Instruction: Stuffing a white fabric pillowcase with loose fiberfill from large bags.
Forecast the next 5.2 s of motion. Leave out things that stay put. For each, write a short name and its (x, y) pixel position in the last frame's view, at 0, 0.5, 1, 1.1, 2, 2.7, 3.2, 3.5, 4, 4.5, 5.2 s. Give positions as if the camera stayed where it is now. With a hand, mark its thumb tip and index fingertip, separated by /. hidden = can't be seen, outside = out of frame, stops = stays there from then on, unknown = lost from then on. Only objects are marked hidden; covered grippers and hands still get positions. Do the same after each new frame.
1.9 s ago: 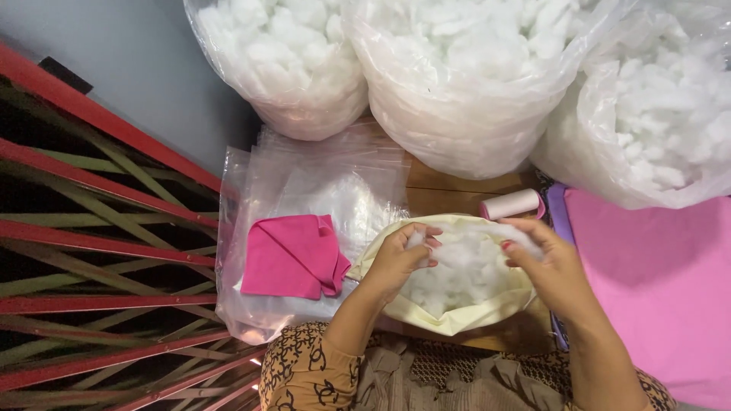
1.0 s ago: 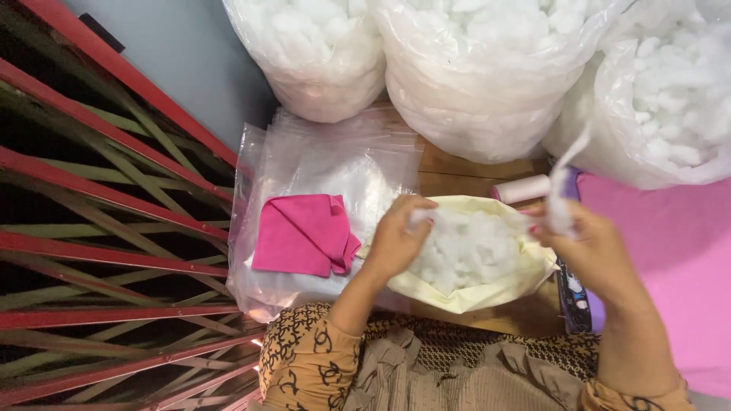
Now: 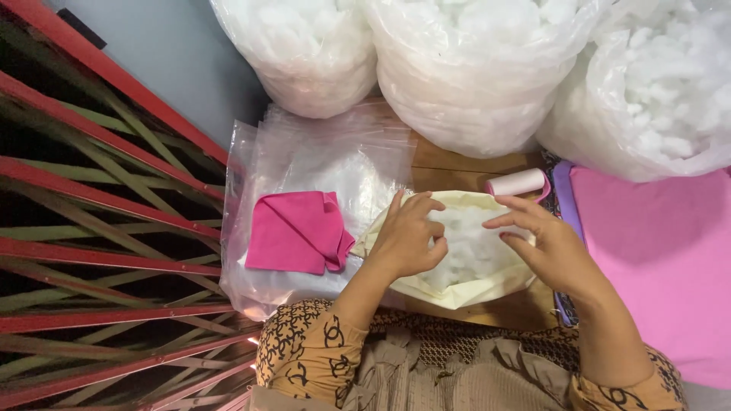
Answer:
cream fabric pillowcase: (455, 249) (455, 249) (455, 249) (455, 249) (455, 249) (455, 249) (455, 249) (455, 249) (455, 249) (456, 247) (468, 243)
handful of white fiberfill: hidden hidden hidden hidden (542, 91) (464, 235) (461, 233) (469, 226) hidden hidden hidden
left hand: (443, 242)/(435, 244) (446, 252)/(448, 219) (476, 208)/(468, 156) (488, 116)/(477, 63) (511, 110)/(516, 50) (467, 253)/(451, 217) (453, 244)/(446, 201) (424, 225)/(430, 221) (437, 260)/(437, 229) (387, 222)/(378, 205) (358, 199)/(360, 192)
right hand: (501, 242)/(482, 228) (451, 248)/(456, 213) (491, 200)/(506, 154) (516, 107)/(545, 44) (568, 105)/(557, 74) (457, 247)/(454, 212) (463, 243)/(463, 220) (504, 230)/(500, 213) (449, 249)/(454, 215) (529, 229)/(530, 206) (574, 217)/(563, 190)

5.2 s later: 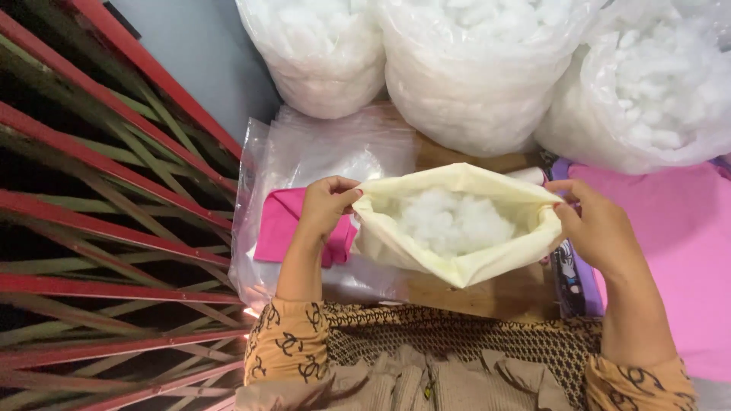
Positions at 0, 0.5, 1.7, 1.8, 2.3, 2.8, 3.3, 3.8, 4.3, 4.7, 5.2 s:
cream fabric pillowcase: (458, 225) (455, 231) (448, 238) (449, 237) (454, 230) (453, 232) (450, 232) (451, 234) (450, 229) (453, 229) (448, 220)
left hand: (355, 194)/(357, 188) (354, 203)/(363, 203) (433, 232)/(426, 207) (426, 226)/(422, 202) (440, 215)/(435, 194) (434, 213)/(433, 197) (428, 235)/(425, 217) (431, 218)/(425, 197) (438, 213)/(434, 189) (431, 214)/(428, 194) (431, 226)/(424, 202)
right hand: (560, 209)/(550, 185) (563, 216)/(559, 191) (447, 233)/(453, 206) (450, 224)/(454, 199) (444, 219)/(443, 196) (443, 217)/(441, 198) (448, 236)/(457, 225) (448, 224)/(456, 198) (447, 216)/(448, 194) (441, 216)/(446, 193) (441, 229)/(451, 200)

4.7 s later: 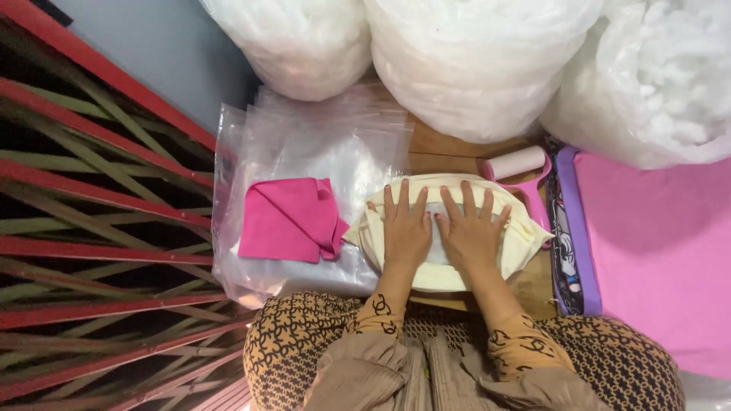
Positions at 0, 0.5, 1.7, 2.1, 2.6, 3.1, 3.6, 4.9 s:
cream fabric pillowcase: (451, 232) (447, 223) (481, 233) stops
handful of white fiberfill: hidden hidden hidden hidden hidden (505, 93) (474, 219) (458, 231)
left hand: (430, 212)/(427, 191) (429, 226)/(422, 200) (509, 61)/outside outside outside (489, 132)/(488, 35) (445, 233)/(461, 196) (431, 236)/(438, 219)
right hand: (440, 215)/(446, 190) (440, 229)/(451, 198) (547, 52)/(570, 1) outside unknown

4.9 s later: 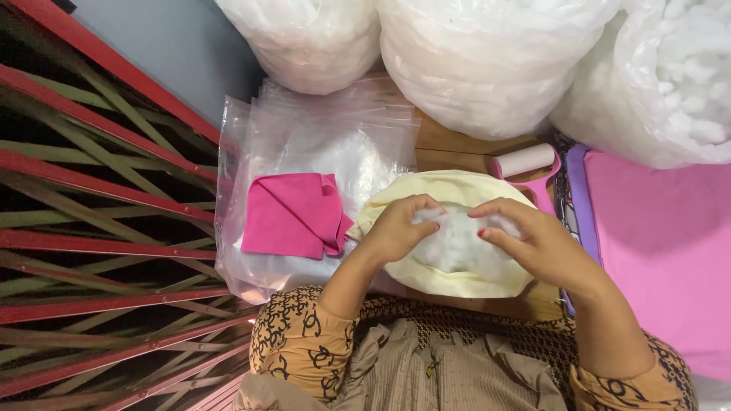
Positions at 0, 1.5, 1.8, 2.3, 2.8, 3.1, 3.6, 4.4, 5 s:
cream fabric pillowcase: (449, 234) (470, 203) (466, 206) (442, 220) (467, 219) (468, 216) (452, 215) (463, 206) (455, 223)
left hand: (435, 230)/(442, 213) (343, 172)/(341, 178) (343, 167)/(338, 177) (377, 196)/(350, 182) (400, 264)/(410, 256) (392, 221)/(378, 221) (374, 229)/(381, 202) (387, 218)/(391, 160) (376, 210)/(393, 174)
right hand: (482, 238)/(467, 216) (605, 203)/(598, 193) (599, 218)/(598, 219) (495, 215)/(495, 181) (555, 163)/(552, 154) (565, 186)/(564, 185) (536, 219)/(544, 204) (543, 187)/(541, 181) (534, 212)/(541, 211)

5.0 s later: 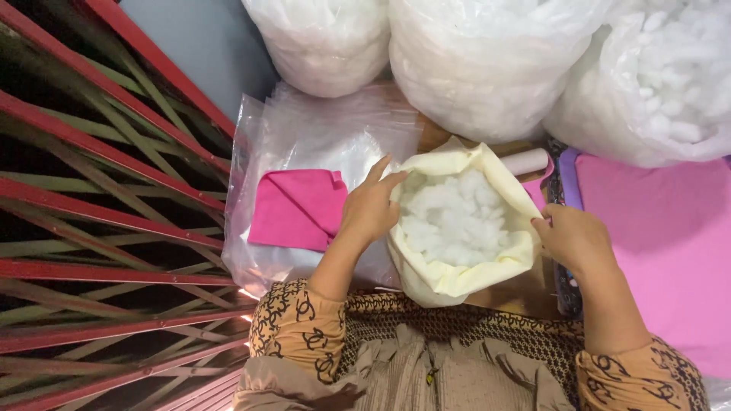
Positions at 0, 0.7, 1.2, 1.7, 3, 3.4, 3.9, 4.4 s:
left hand: (385, 205)/(404, 171) (394, 188)/(404, 169) (401, 255)/(393, 252) (358, 210)/(371, 189) (355, 207)/(375, 180) (451, 220)/(443, 184) (430, 213)/(432, 186) (443, 207)/(444, 180)
right hand: (540, 216)/(547, 215) (549, 188)/(549, 149) (543, 165)/(539, 155) (585, 183)/(588, 189) (562, 224)/(556, 169) (489, 212)/(494, 178) (490, 210)/(496, 177) (463, 209)/(470, 179)

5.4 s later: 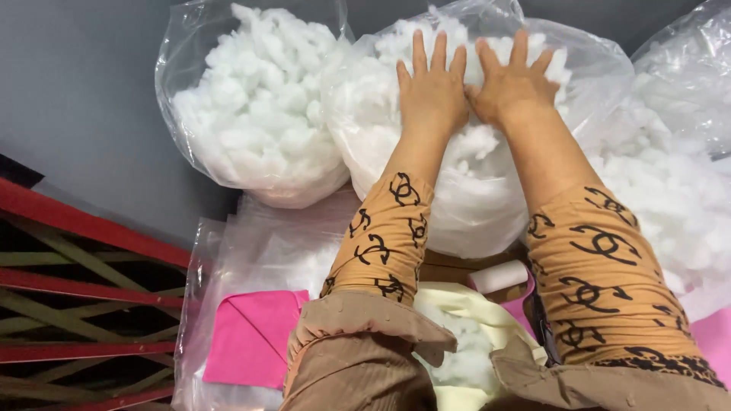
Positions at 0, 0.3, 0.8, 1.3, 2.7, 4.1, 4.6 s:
cream fabric pillowcase: (468, 342) (468, 342) (468, 342) (468, 342) (430, 366) outside outside
handful of white fiberfill: hidden (479, 80) (499, 85) (453, 311) hidden hidden hidden
left hand: (462, 97)/(458, 52) (451, 93)/(458, 90) (459, 88)/(476, 59) (439, 318)/(439, 289) (424, 345)/(419, 312) unknown
right hand: (475, 89)/(484, 45) (492, 90)/(485, 80) (517, 80)/(512, 50) (467, 325)/(455, 293) (433, 342)/(429, 308) unknown

